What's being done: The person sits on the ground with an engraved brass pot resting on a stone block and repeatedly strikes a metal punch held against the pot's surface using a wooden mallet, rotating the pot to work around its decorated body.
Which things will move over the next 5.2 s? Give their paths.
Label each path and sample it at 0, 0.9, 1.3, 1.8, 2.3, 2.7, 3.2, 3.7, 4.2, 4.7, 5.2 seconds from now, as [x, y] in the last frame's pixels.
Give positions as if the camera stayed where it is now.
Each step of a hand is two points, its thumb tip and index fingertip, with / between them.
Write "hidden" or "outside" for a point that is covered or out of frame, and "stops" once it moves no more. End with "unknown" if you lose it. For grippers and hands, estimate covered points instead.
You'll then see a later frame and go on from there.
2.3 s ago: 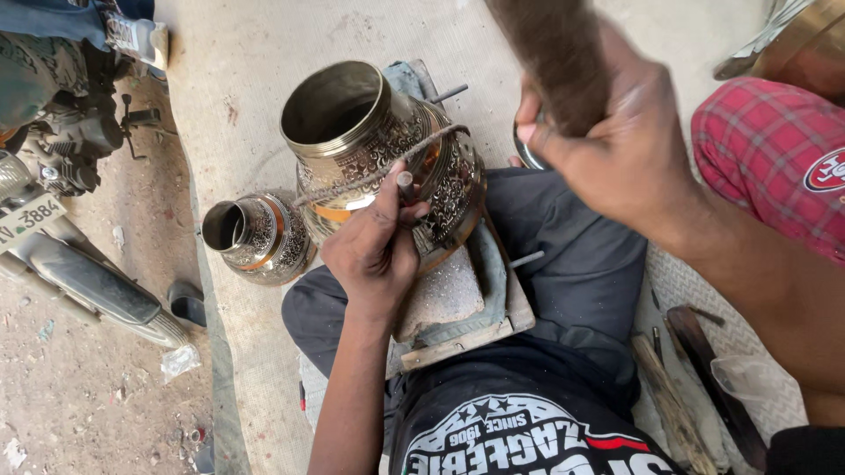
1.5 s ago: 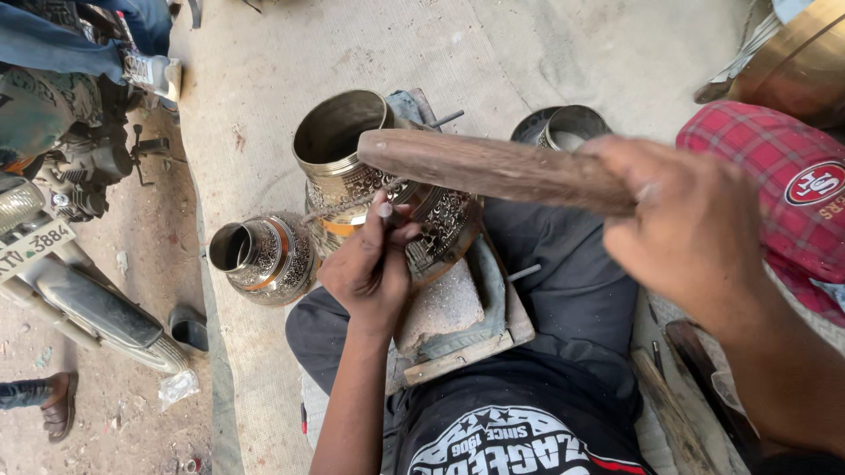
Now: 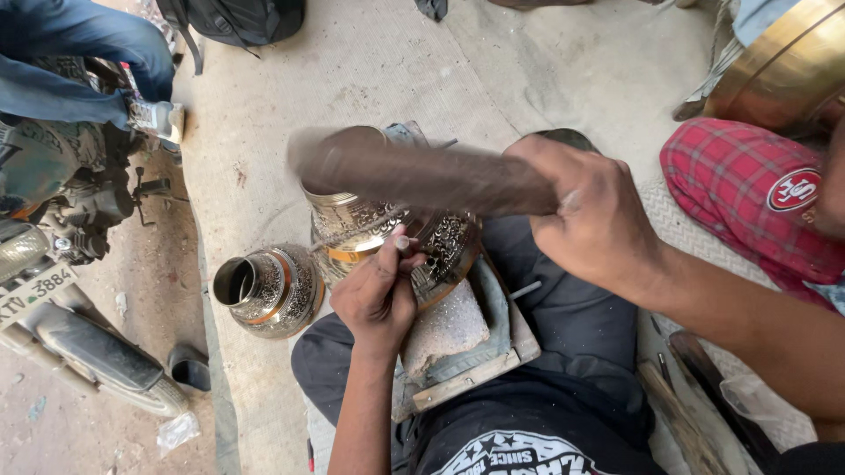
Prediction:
wooden mallet stick: [456, 181] [474, 202] [491, 205] [452, 201] [470, 184] [426, 184] [474, 239] [501, 224] [436, 231] [439, 223] [440, 217]
left hand: [395, 263]/[401, 232] [396, 257]/[399, 230] [390, 261]/[398, 236] [397, 256]/[401, 224] [395, 260]/[402, 227] [392, 266]/[402, 241] [388, 270]/[401, 250] [388, 263]/[394, 236] [377, 261]/[382, 239] [382, 262]/[387, 235] [385, 261]/[393, 236]
right hand: [525, 193]/[506, 176] [524, 209]/[507, 182] [542, 189]/[520, 183] [501, 186]/[487, 173] [523, 175]/[502, 163] [514, 202]/[489, 191] [532, 233]/[506, 214] [545, 234]/[522, 197] [481, 206]/[469, 199] [478, 205]/[471, 196] [477, 198]/[474, 196]

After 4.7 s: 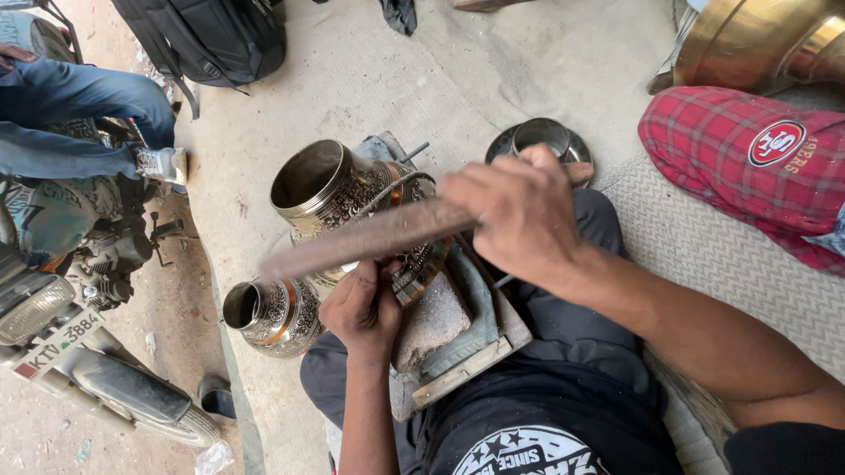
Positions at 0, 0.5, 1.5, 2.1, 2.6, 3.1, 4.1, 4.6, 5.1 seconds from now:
wooden mallet stick: [422, 222] [421, 215] [541, 179] [521, 177] [440, 216] [428, 218] [444, 217] [429, 173] [468, 157]
metal punch: hidden hidden [330, 270] [407, 250] [398, 253] hidden hidden [401, 245] [422, 231]
left hand: [376, 268]/[375, 240] [379, 266]/[381, 240] [357, 278]/[323, 253] [405, 261]/[397, 230] [395, 268]/[393, 241] [393, 267]/[390, 239] [398, 259]/[399, 239] [398, 259]/[396, 230] [414, 245]/[409, 213]
right hand: [458, 200]/[449, 192] [454, 193]/[450, 191] [530, 239]/[541, 212] [524, 235]/[529, 196] [502, 197]/[460, 180] [480, 198]/[452, 188] [482, 200]/[467, 197] [483, 183]/[467, 179] [547, 157]/[507, 124]

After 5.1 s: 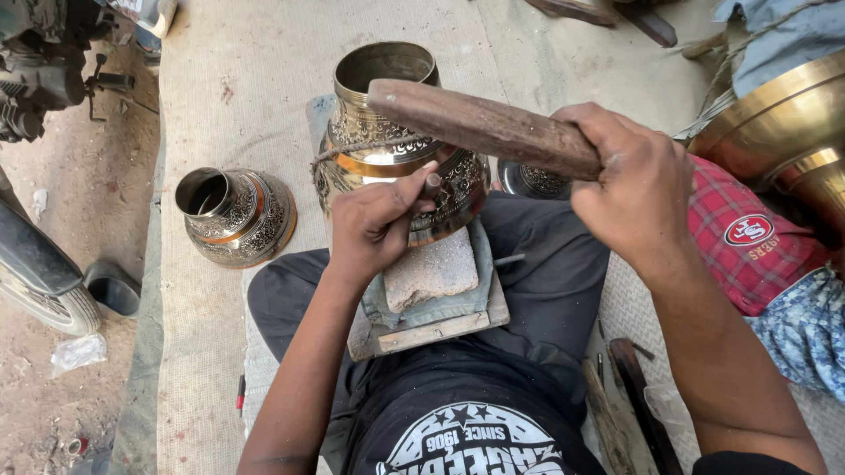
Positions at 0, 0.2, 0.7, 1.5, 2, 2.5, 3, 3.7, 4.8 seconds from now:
wooden mallet stick: [508, 135] [584, 88] [487, 168] [488, 177] [496, 160] [533, 147] [532, 124] [611, 132] [546, 198]
metal punch: [432, 187] [433, 188] hidden hidden [451, 184] [451, 189] [427, 154] [473, 188] hidden
left hand: [415, 199]/[431, 164] [412, 204]/[434, 169] [429, 202]/[436, 178] [431, 204]/[444, 185] [422, 203]/[455, 169] [423, 206]/[452, 174] [432, 180]/[439, 136] [430, 203]/[474, 174] [426, 206]/[475, 177]
right hand: [578, 166]/[560, 119] [535, 161]/[545, 117] [540, 177]/[531, 147] [543, 189]/[531, 151] [540, 183]/[539, 152] [556, 185]/[551, 156] [576, 176]/[571, 140] [572, 189]/[585, 156] [570, 217]/[583, 192]

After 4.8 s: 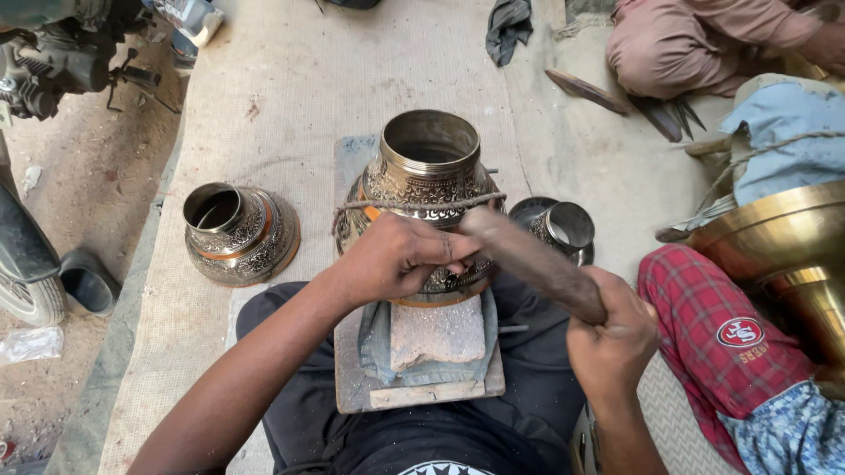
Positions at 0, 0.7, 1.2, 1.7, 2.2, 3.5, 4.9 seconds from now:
wooden mallet stick: [548, 270] [710, 232] [559, 242] [576, 251] [555, 268] [551, 264] [555, 245]
metal punch: hidden [488, 240] [491, 244] [497, 239] [485, 241] [462, 241] [447, 227]
left hand: [432, 260]/[486, 244] [445, 255]/[494, 232] [442, 251]/[501, 231] [448, 250]/[504, 229] [438, 251]/[490, 233] [412, 248]/[465, 233] [410, 249]/[455, 211]
right hand: [569, 293]/[585, 273] [574, 270]/[594, 243] [584, 277]/[596, 241] [561, 279]/[570, 262] [543, 292]/[556, 270] [526, 294]/[538, 266] [565, 279]/[577, 247]

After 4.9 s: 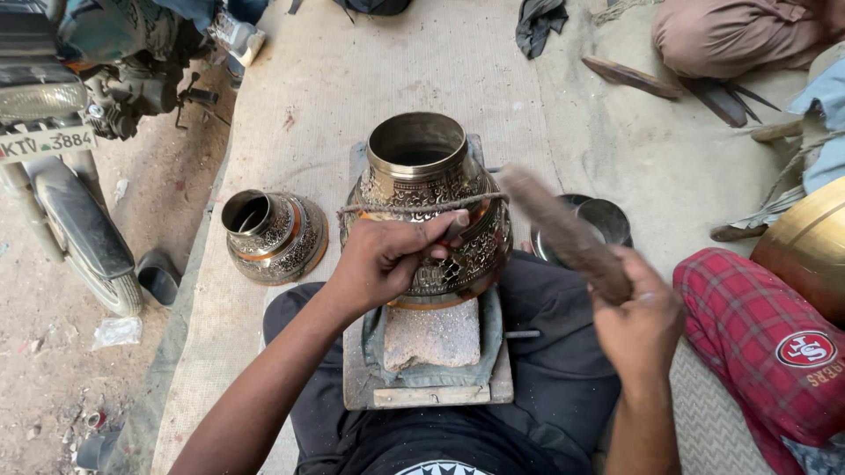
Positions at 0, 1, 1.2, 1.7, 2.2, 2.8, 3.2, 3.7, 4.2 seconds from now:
wooden mallet stick: [578, 245] [589, 290] [589, 280] [560, 214] [562, 221] [624, 182] [623, 185] [552, 218] [553, 201]
metal punch: [456, 228] [445, 213] [474, 222] [468, 228] [461, 228] [474, 226] [479, 226] [482, 219] [440, 227]
left hand: [420, 250]/[461, 211] [444, 237]/[449, 196] [444, 248]/[478, 202] [429, 253]/[471, 211] [423, 252]/[463, 214] [432, 250]/[476, 211] [432, 250]/[482, 209] [438, 245]/[485, 206] [429, 250]/[444, 202]
right hand: [590, 281]/[603, 247] [543, 329]/[559, 308] [539, 326]/[565, 294] [564, 254]/[574, 217] [552, 252]/[562, 220] [562, 250]/[575, 218] [561, 253]/[575, 225] [575, 252]/[579, 226] [603, 236]/[594, 201]

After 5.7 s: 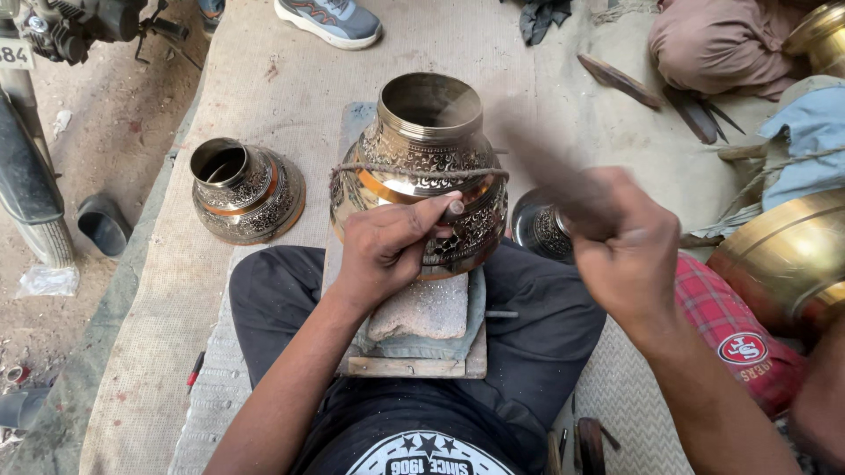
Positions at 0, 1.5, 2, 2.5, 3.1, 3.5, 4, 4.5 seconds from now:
wooden mallet stick: [561, 178] [524, 169] [689, 144] [555, 199] [475, 219] [460, 226] [403, 208] [462, 231]
metal punch: [450, 214] [463, 195] [457, 210] [409, 232] hidden hidden hidden hidden
left hand: [424, 230]/[452, 198] [435, 223]/[464, 181] [418, 228]/[455, 195] [407, 236]/[420, 207] [376, 240]/[391, 226] [376, 241]/[387, 238] [380, 238]/[392, 230] [392, 242]/[402, 242]
right hand: [578, 220]/[575, 183] [569, 206]/[578, 174] [570, 214]/[590, 174] [612, 212]/[590, 176] [497, 203]/[483, 181] [482, 204]/[476, 191] [473, 211]/[468, 201] [502, 220]/[488, 209]

